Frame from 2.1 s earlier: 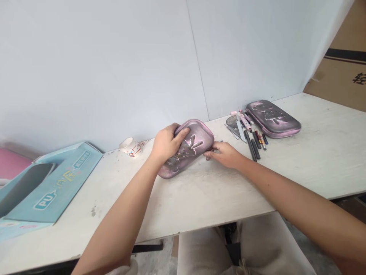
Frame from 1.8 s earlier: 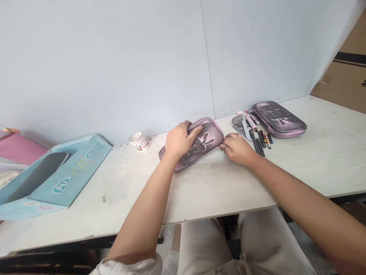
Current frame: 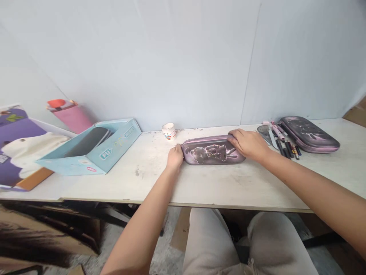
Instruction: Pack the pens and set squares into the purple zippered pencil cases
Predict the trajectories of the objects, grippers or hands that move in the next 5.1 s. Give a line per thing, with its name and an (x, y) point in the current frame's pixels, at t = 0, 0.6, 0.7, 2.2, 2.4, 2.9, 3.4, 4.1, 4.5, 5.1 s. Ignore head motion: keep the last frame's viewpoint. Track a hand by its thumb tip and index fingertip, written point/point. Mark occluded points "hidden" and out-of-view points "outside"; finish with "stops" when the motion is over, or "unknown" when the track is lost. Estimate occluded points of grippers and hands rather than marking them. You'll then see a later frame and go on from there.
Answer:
purple pencil case with rabbit figure: (212, 150) (263, 149) (265, 149) (148, 170) (140, 163) (151, 154) stops
purple pencil case with girl figure and pink lining: (309, 134) (309, 134) (309, 134) (309, 134) (309, 134) (309, 134) (297, 126) (264, 128) (243, 132) (288, 93)
bunch of pens and crayons: (283, 141) (283, 141) (283, 141) (283, 141) (283, 141) (283, 141) (278, 133) (247, 136) (228, 138) (237, 148)
clear set squares and protractor: (264, 134) (264, 134) (264, 134) (264, 134) (264, 134) (264, 134) (264, 129) (236, 133) (217, 135) (226, 139)
clear straight ruler: hidden hidden hidden (235, 143) (235, 143) (235, 143) (235, 143) (235, 143) (210, 139) (220, 143)
right hand: (229, 140)/(230, 135) (255, 133)/(263, 114) (260, 134)/(268, 116) (160, 162)/(158, 158) (157, 170)/(156, 164) (278, 136)/(273, 134) (302, 130)/(307, 123) (267, 133)/(269, 127) (245, 141)/(249, 131) (320, 145)/(326, 116)

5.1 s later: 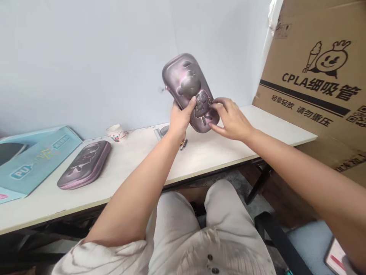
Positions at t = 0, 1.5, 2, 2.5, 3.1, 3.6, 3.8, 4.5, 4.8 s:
purple pencil case with girl figure and pink lining: (190, 92) hidden (216, 106) (167, 109) (131, 89) (172, 86) (190, 105) (217, 121) (221, 126)

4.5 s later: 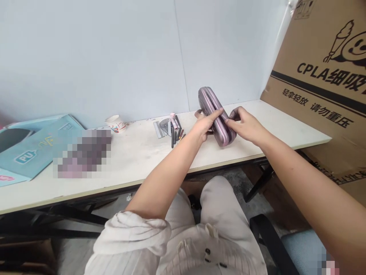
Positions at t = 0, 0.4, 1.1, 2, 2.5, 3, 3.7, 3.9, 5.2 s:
purple pencil case with girl figure and pink lining: (217, 116) (222, 121) (222, 120) (219, 122) stops
thick white-pink marker: hidden hidden (172, 124) (171, 125) (166, 118) (169, 128) (170, 128) (160, 134) hidden
dark crayon: hidden hidden (176, 137) (176, 137) (176, 137) (176, 137) (176, 137) (176, 137) (174, 124)
left hand: (221, 108)/(204, 109) (204, 118)/(196, 111) (215, 128)/(213, 122) (167, 126)/(168, 128) (162, 110)/(168, 115) (170, 117)/(172, 117) (169, 115)/(175, 122) (157, 121)/(160, 122) unknown
right hand: (227, 121)/(232, 119) (249, 122)/(247, 120) (218, 127)/(215, 122) (168, 128)/(173, 126) (162, 114)/(166, 113) (173, 115)/(173, 112) (177, 114)/(175, 113) (187, 126)/(186, 126) (174, 124)/(178, 117)

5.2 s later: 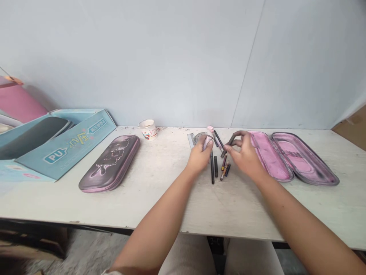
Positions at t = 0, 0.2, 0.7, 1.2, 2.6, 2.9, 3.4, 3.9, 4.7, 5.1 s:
purple pencil case with girl figure and pink lining: (290, 157) (290, 157) (290, 157) (290, 157) (290, 157) (290, 157) (290, 157) (290, 157) (281, 152) (289, 157)
thick white-pink marker: hidden (218, 152) (217, 152) (214, 149) (211, 146) (192, 144) (193, 146) (193, 145) (287, 161) (295, 159)
dark crayon: (227, 147) (238, 139) (239, 140) (236, 144) (221, 152) hidden hidden hidden hidden hidden
right hand: (226, 148)/(233, 138) (240, 136)/(250, 133) (234, 142)/(232, 142) (233, 148)/(230, 145) (228, 143)/(214, 143) (223, 147)/(211, 152) (218, 152)/(207, 161) (216, 151)/(210, 159) (321, 154)/(319, 158) (291, 156)/(289, 156)

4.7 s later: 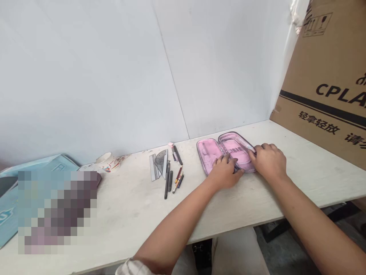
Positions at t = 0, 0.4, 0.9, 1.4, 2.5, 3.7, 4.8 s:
thick white-pink marker: (233, 163) (238, 159) (244, 155) stops
thick black marker: (170, 181) (171, 177) (172, 171) (174, 164) (252, 157) (245, 166) (245, 166)
slim white-pink pen: (174, 154) (174, 154) (174, 154) (174, 154) (174, 154) (167, 159) (167, 163)
long black and grey pen: (167, 180) (167, 180) (168, 176) (163, 179) (163, 187) hidden (160, 182)
left hand: (245, 172)/(238, 160) (198, 169)/(198, 165) (174, 184)/(171, 181) (174, 162)/(176, 164) (198, 167)/(200, 163) (165, 165)/(169, 165) (159, 165)/(161, 161)
right hand: (252, 150)/(256, 152) (229, 159)/(232, 158) (178, 177)/(181, 176) (177, 174)/(180, 173) (248, 156)/(251, 155) (169, 167)/(177, 166) (175, 163)/(179, 166)

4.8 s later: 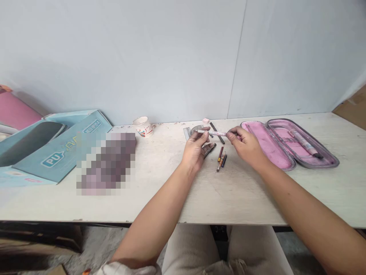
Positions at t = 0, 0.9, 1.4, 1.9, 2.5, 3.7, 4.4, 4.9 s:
slim white-pink pen: (216, 133) (224, 133) (217, 141) (212, 142) (214, 143) (216, 143) (234, 126) (236, 131)
dark blue crayon: (224, 160) (224, 160) (224, 160) (224, 160) (233, 130) (207, 128) (212, 131) (222, 141)
left hand: (209, 132)/(208, 129) (209, 132)/(209, 134) (207, 135)/(203, 134) (199, 131)/(197, 135) (214, 137)/(217, 135) (208, 138)/(208, 133) (206, 138)/(208, 133) (214, 146)/(219, 143)
right hand: (227, 135)/(227, 139) (232, 134)/(232, 133) (225, 139)/(224, 135) (225, 149)/(223, 148) (232, 131)/(233, 131) (221, 136)/(221, 126) (244, 125)/(240, 127) (244, 131)/(239, 130)

